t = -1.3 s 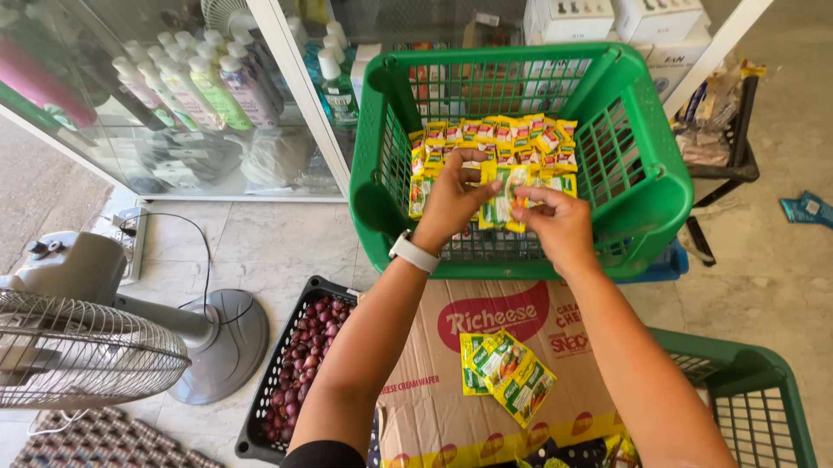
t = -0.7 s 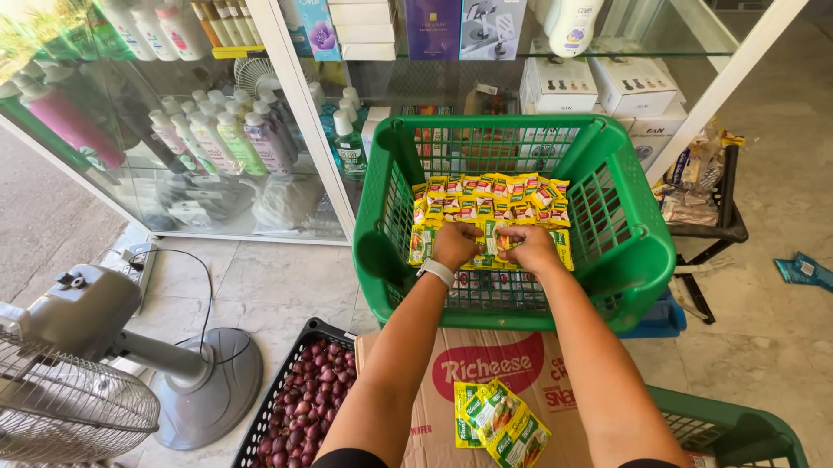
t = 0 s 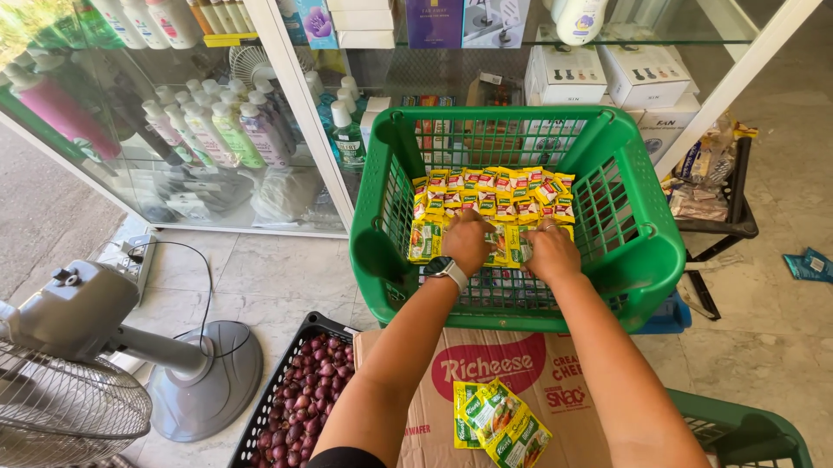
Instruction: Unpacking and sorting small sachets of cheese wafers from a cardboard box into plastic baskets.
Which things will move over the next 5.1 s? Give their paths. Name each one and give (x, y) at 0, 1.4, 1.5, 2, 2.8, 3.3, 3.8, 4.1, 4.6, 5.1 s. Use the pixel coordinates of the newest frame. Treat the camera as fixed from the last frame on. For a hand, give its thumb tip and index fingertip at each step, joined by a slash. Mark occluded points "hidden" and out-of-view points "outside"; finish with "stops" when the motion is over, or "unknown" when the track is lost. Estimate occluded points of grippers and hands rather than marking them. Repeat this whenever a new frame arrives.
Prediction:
yellow-green Knorr sachet: (508, 244) (486, 245) stops
yellow-green Knorr sachet: (465, 416) (465, 416) (465, 416) (461, 435) (502, 340) (462, 239) (459, 244) (462, 247) (445, 244) (445, 244)
yellow-green Knorr sachet: (495, 411) (490, 416) (490, 417) (492, 431) (488, 435) (488, 435) (488, 435) (488, 435) (488, 435) (472, 429)
yellow-green Knorr sachet: (522, 442) (514, 455) (513, 456) (520, 467) (524, 463) (524, 463) (524, 463) (524, 463) (524, 463) (510, 458)
left hand: (494, 250)/(494, 232) (470, 440)/(485, 386) (469, 435)/(484, 385) (455, 408)/(449, 406) (483, 352)/(476, 309) (453, 223)/(456, 220) (450, 243)/(451, 228) (449, 248)/(458, 241) (487, 368)/(492, 359) (474, 419)/(479, 405)
right hand: (525, 272)/(522, 234) (498, 439)/(503, 407) (500, 446)/(502, 405) (504, 464)/(497, 418) (510, 360)/(509, 343) (492, 270)/(485, 253) (492, 281)/(480, 255) (494, 282)/(482, 259) (526, 366)/(533, 335) (503, 446)/(513, 441)

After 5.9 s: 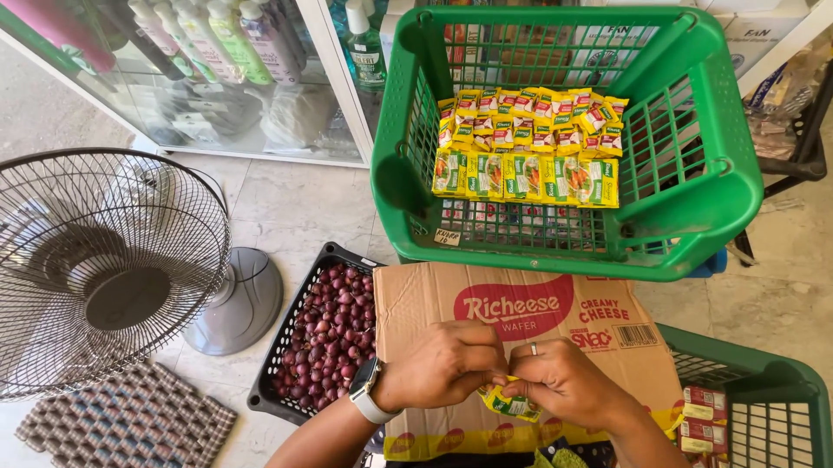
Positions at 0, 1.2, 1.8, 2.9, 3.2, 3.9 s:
yellow-green Knorr sachet: (495, 387) (513, 367) (496, 332) (501, 345) (496, 352) (501, 360)
yellow-green Knorr sachet: (515, 403) (529, 383) (517, 365) (529, 374) (521, 364) (535, 367)
left hand: (493, 382)/(493, 376) (497, 368)/(505, 359) (499, 348)/(493, 329) (498, 358)/(496, 343) (494, 371)/(497, 353) (497, 378)/(500, 361)
right hand: (509, 394)/(520, 388) (526, 372)/(525, 366) (503, 348)/(515, 337) (510, 380)/(531, 349) (510, 377)/(521, 365) (526, 381)/(521, 373)

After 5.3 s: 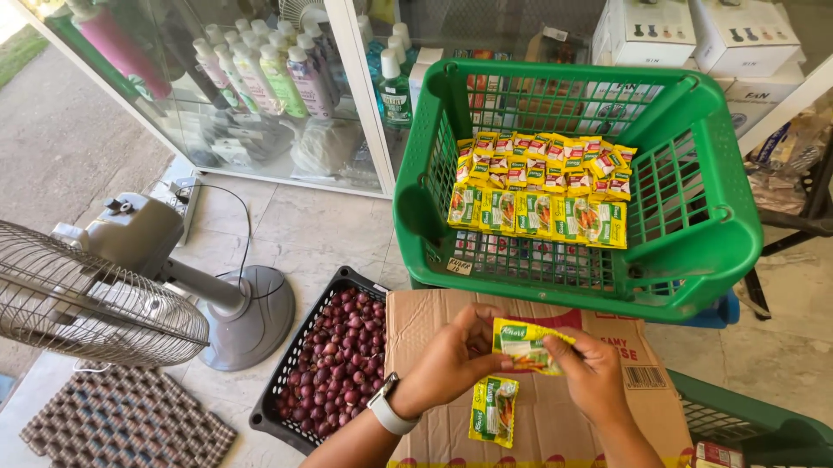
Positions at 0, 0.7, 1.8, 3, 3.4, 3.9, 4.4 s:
yellow-green Knorr sachet: (531, 347) (470, 197) (474, 213) (460, 211) stops
yellow-green Knorr sachet: (493, 411) (493, 411) (493, 411) (505, 405) (531, 372) (575, 224) (573, 228)
left hand: (510, 358)/(504, 320) (475, 172)/(480, 156) (470, 200)/(467, 192) (493, 381)/(481, 373) (503, 348)/(497, 346) (568, 227)/(556, 193) (563, 226)/(547, 195)
right hand: (542, 346)/(535, 348) (513, 230)/(512, 214) (493, 263)/(492, 225) (506, 430)/(520, 422) (528, 404)/(535, 398) (595, 250)/(604, 232) (588, 250)/(595, 238)

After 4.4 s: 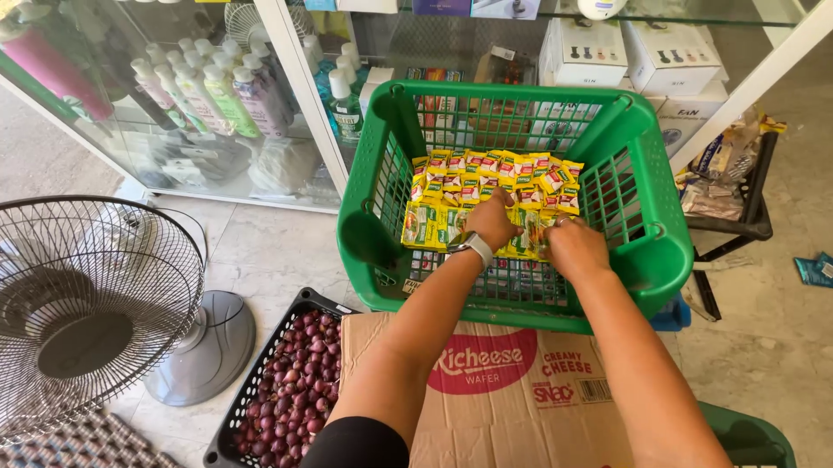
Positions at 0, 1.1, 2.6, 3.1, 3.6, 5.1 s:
long strip of Knorr sachets: hidden hidden hidden (651, 464) outside (482, 425)
short strip of Knorr sachets: hidden hidden hidden (661, 454) outside (452, 378)
left hand: (523, 232)/(507, 203) (519, 256)/(527, 235) outside outside (596, 444)/(605, 415) (415, 411)/(417, 354)
right hand: (547, 255)/(553, 242) (562, 248)/(549, 241) outside/(645, 449) outside outside (485, 401)/(491, 351)

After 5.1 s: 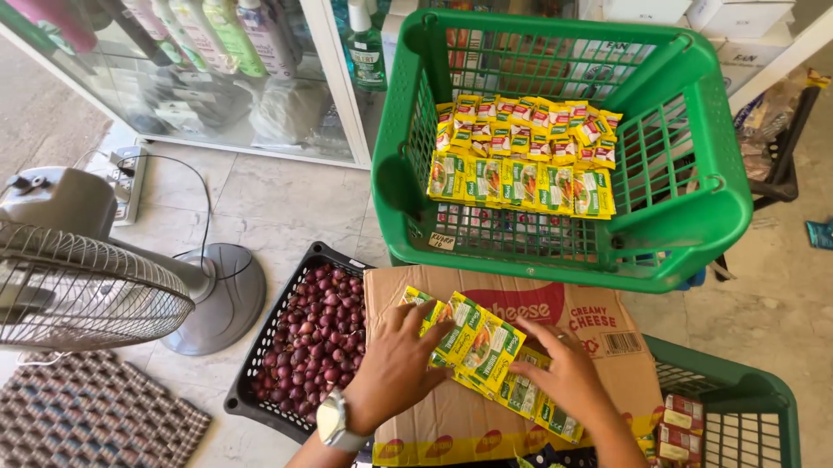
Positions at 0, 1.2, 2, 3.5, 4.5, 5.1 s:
long strip of Knorr sachets: (510, 387) (517, 390) (547, 337) (522, 375) stops
short strip of Knorr sachets: (484, 343) (534, 347) (511, 437) (491, 366) (507, 370) (516, 367)
yellow-green Knorr sachet: hidden hidden hidden (441, 351) (458, 367) (448, 350)
left hand: (450, 376)/(451, 320) (465, 364)/(462, 310) (523, 356)/(571, 354) (454, 334)/(450, 321) (481, 336)/(477, 332) (467, 347)/(459, 327)
right hand: (514, 366)/(522, 316) (550, 362)/(536, 353) (509, 422)/(488, 411) (477, 348)/(484, 337) (489, 338)/(496, 346) (476, 356)/(487, 345)

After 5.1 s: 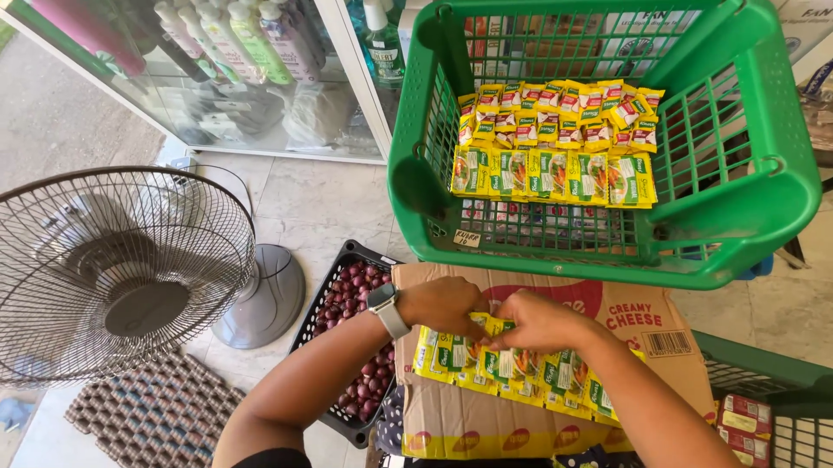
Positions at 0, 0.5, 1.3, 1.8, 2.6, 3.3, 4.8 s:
short strip of Knorr sachets: (536, 364) (529, 354) (527, 354) (528, 359) (524, 367) (510, 352) (519, 351)
yellow-green Knorr sachet: (466, 346) (469, 335) (467, 338) (466, 343) (460, 338) (437, 310) (474, 172)
left hand: (484, 344)/(477, 323) (479, 332)/(473, 321) (473, 344)/(469, 324) (471, 351)/(468, 332) (464, 355)/(461, 331) (442, 314)/(448, 289) (476, 147)/(471, 142)
right hand: (495, 352)/(507, 341) (489, 340)/(500, 331) (491, 350)/(493, 341) (489, 358)/(487, 351) (484, 362)/(503, 345) (461, 336)/(455, 295) (499, 213)/(500, 170)

